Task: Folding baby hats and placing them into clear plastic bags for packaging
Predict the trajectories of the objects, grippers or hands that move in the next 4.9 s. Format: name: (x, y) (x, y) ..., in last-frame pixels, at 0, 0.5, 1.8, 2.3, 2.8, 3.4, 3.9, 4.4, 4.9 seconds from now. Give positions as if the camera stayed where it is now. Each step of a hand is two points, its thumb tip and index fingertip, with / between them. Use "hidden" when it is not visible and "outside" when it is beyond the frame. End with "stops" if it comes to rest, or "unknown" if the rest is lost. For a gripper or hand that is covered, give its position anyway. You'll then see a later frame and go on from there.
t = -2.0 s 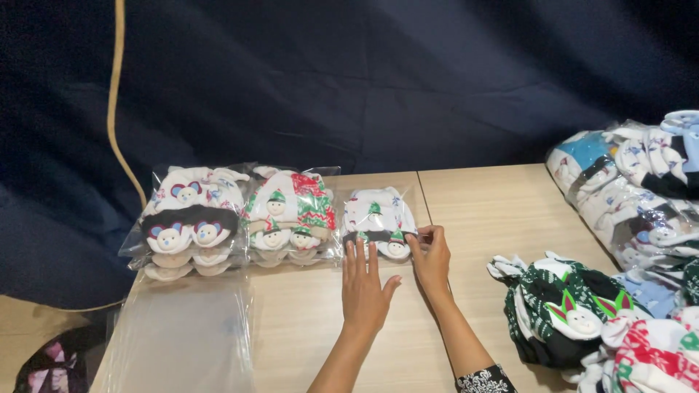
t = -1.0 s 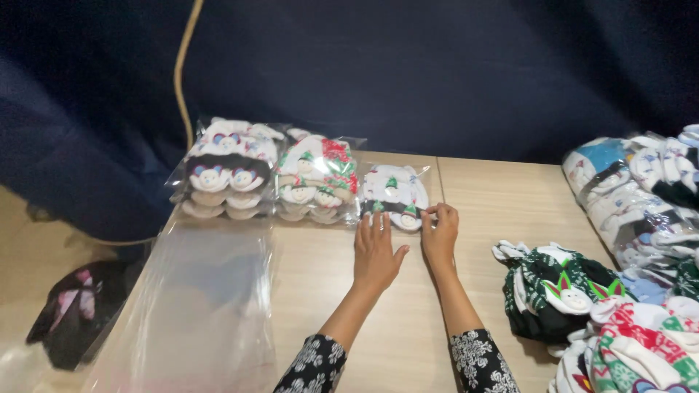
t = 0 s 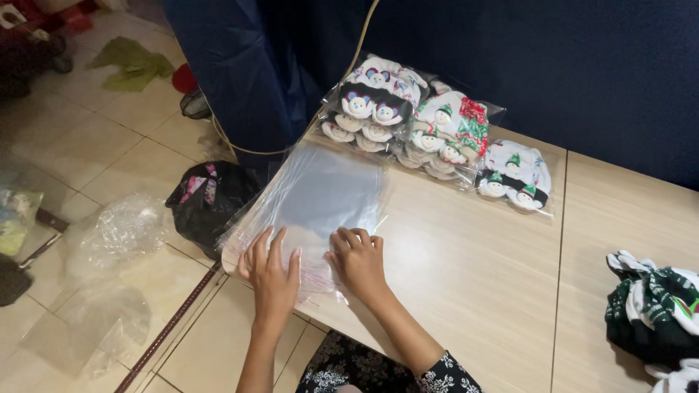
clear plastic bag: (315, 224) (346, 241) (444, 270) (458, 273) (457, 271) stops
red, green and white patterned baby hat: outside outside outside outside outside outside outside (512, 267) (491, 256)
red-green bootie with mouse face: hidden hidden outside outside outside hidden hidden hidden (546, 254)
red-green bootie with mouse face: hidden hidden outside outside outside hidden hidden (552, 287) (528, 264)
left hand: (299, 253)/(286, 232) (327, 255)/(321, 234) (459, 300)/(457, 275) (462, 297)/(473, 268) (463, 295)/(473, 270) outside outside (505, 211)/(532, 240) (484, 249)/(491, 239)
right hand: (327, 254)/(331, 237) (375, 252)/(373, 241) (515, 284)/(523, 266) outside outside outside outside (523, 304)/(526, 276) (530, 282)/(534, 260)

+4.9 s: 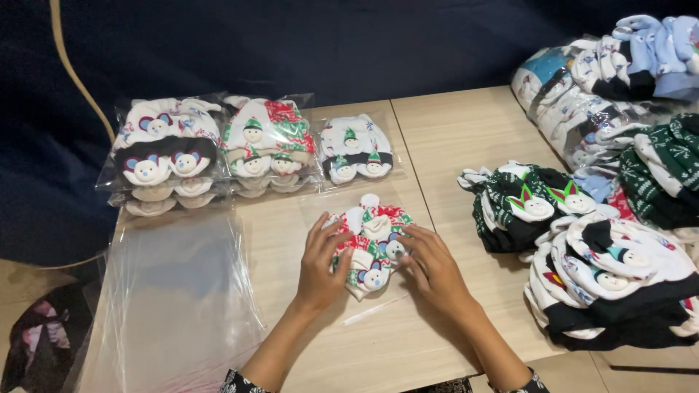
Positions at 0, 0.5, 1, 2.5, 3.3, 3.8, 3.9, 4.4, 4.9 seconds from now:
red, green and white patterned baby hat: (369, 238) (365, 220) (367, 221) (363, 230) (372, 226) stops
red-green bootie with mouse face: (390, 240) (380, 228) (418, 196) (390, 237) hidden hidden hidden hidden hidden
red-green bootie with mouse face: (370, 274) (362, 249) (359, 225) hidden hidden hidden hidden hidden hidden
left hand: (352, 246)/(354, 232) (368, 278)/(371, 250) (378, 276)/(362, 235) (382, 229)/(381, 225) (377, 260)/(389, 229) (379, 262)/(388, 225) (379, 261)/(386, 227) (382, 261)/(386, 229) (377, 265)/(390, 244)
right hand: (401, 256)/(395, 235) (388, 255)/(380, 231) (434, 211)/(429, 203) (381, 265)/(379, 258) (395, 256)/(398, 244) (397, 250)/(399, 250) (391, 254)/(396, 249) (396, 248)/(401, 246) (387, 261)/(397, 245)

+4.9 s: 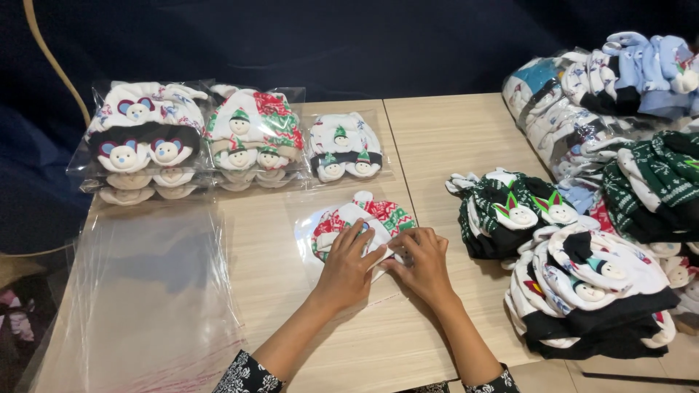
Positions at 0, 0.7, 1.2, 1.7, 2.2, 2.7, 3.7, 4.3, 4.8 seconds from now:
red-green bootie with mouse face: hidden (406, 254) (406, 254) (406, 254) (406, 254) (406, 254) (398, 262) (389, 261) (389, 264)
red-green bootie with mouse face: hidden (338, 242) (378, 224) (365, 252) (365, 257) (364, 264) (364, 277) hidden hidden
left hand: (370, 268)/(383, 247) (361, 281)/(343, 244) (360, 279)/(364, 274) (348, 278)/(356, 272) (349, 277)/(356, 249) (355, 281)/(365, 256) (352, 273)/(355, 265) (369, 267)/(371, 263) (374, 254)/(375, 247)
right hand: (379, 264)/(391, 248) (356, 283)/(342, 250) (402, 238)/(397, 225) (358, 286)/(362, 269) (357, 285)/(362, 273) (363, 283)/(363, 270) (405, 258)/(403, 246) (403, 254)/(402, 251) (395, 259)/(395, 250)

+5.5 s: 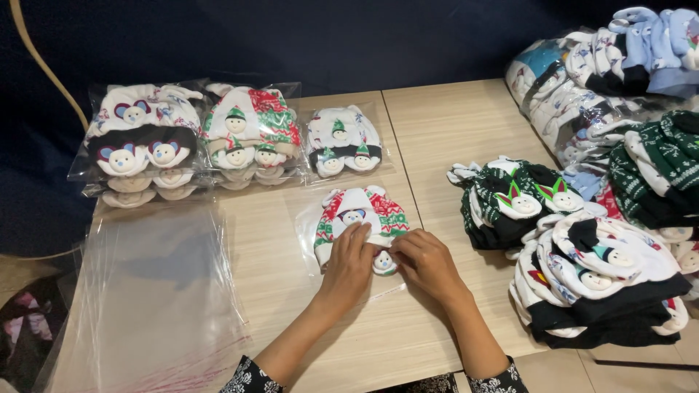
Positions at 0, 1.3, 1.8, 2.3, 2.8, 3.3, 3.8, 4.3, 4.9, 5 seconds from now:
left hand: (375, 251)/(373, 251) (350, 279)/(344, 237) (347, 266)/(340, 240) (336, 254)/(340, 254) (335, 257)/(339, 253) (332, 255)/(336, 254) (336, 257)/(339, 258) (338, 260)/(344, 248) (339, 258)/(342, 256) (339, 258)/(342, 257)
right hand: (395, 256)/(392, 252) (375, 269)/(380, 254) (378, 254)/(381, 250) (354, 256)/(352, 249) (354, 257)/(349, 250) (354, 256)/(353, 255) (361, 253)/(358, 255) (357, 256)/(350, 251) (361, 251)/(349, 250) (356, 250)/(348, 249)

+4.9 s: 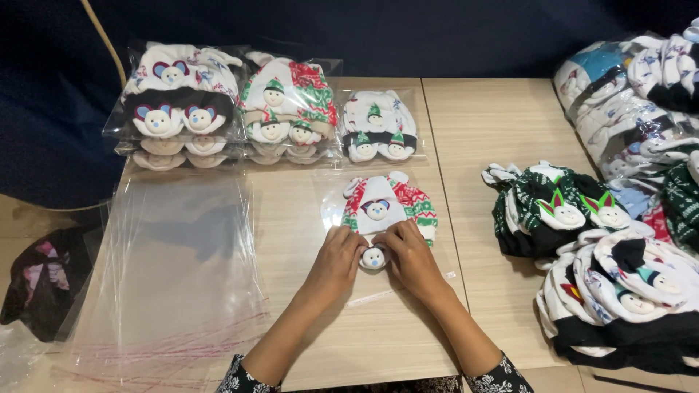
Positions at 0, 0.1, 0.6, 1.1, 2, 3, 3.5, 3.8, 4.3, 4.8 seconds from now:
red, green and white patterned baby hat: (388, 207) (387, 208) (388, 208) (389, 211) (394, 209) (388, 211) (382, 215) (400, 214) (405, 212) (412, 206)
left hand: (363, 248)/(366, 245) (364, 247)/(366, 246) (363, 246)/(362, 236) (359, 233)/(336, 207) (376, 244)/(340, 204) (376, 254)/(383, 235) (368, 247)/(356, 211) (373, 280)/(369, 263) (376, 281)/(369, 270) (377, 264)/(376, 268)
right hand: (386, 244)/(374, 240) (382, 242)/(374, 239) (378, 243)/(374, 238) (451, 209)/(450, 209) (407, 236)/(438, 204) (400, 239)/(397, 230) (374, 267)/(383, 229) (399, 241)/(406, 220) (409, 232)/(414, 218) (416, 229)/(421, 214)

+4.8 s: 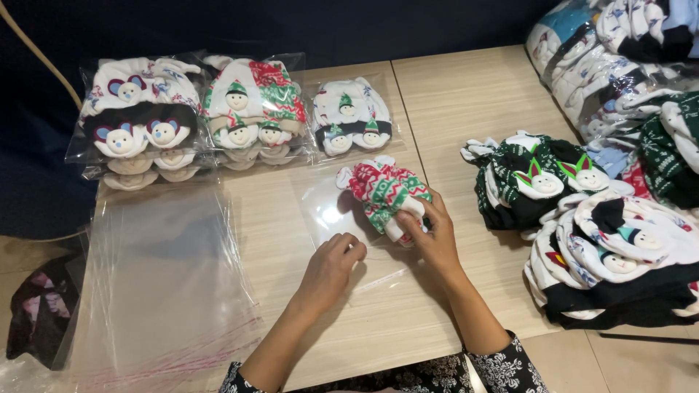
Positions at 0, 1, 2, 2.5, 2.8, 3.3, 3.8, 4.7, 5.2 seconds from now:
red, green and white patterned baby hat: (388, 194) (409, 276) (411, 265) (395, 250) (402, 252) (389, 249) (372, 241) (357, 245) (368, 231)
left hand: (361, 256)/(360, 260) (365, 266)/(378, 237) (372, 275)/(391, 245) (390, 296)/(414, 272) (382, 301)/(408, 276) (375, 310)/(396, 267) (371, 316)/(400, 269) (436, 253)/(433, 256) (395, 289)/(406, 276)
right hand: (394, 217)/(398, 201) (431, 305)/(426, 285) (416, 306)/(416, 279) (403, 295)/(406, 267) (412, 316)/(417, 278) (388, 319)/(387, 281) (382, 306)/(377, 270) (372, 309)/(376, 290) (381, 294)/(371, 266)

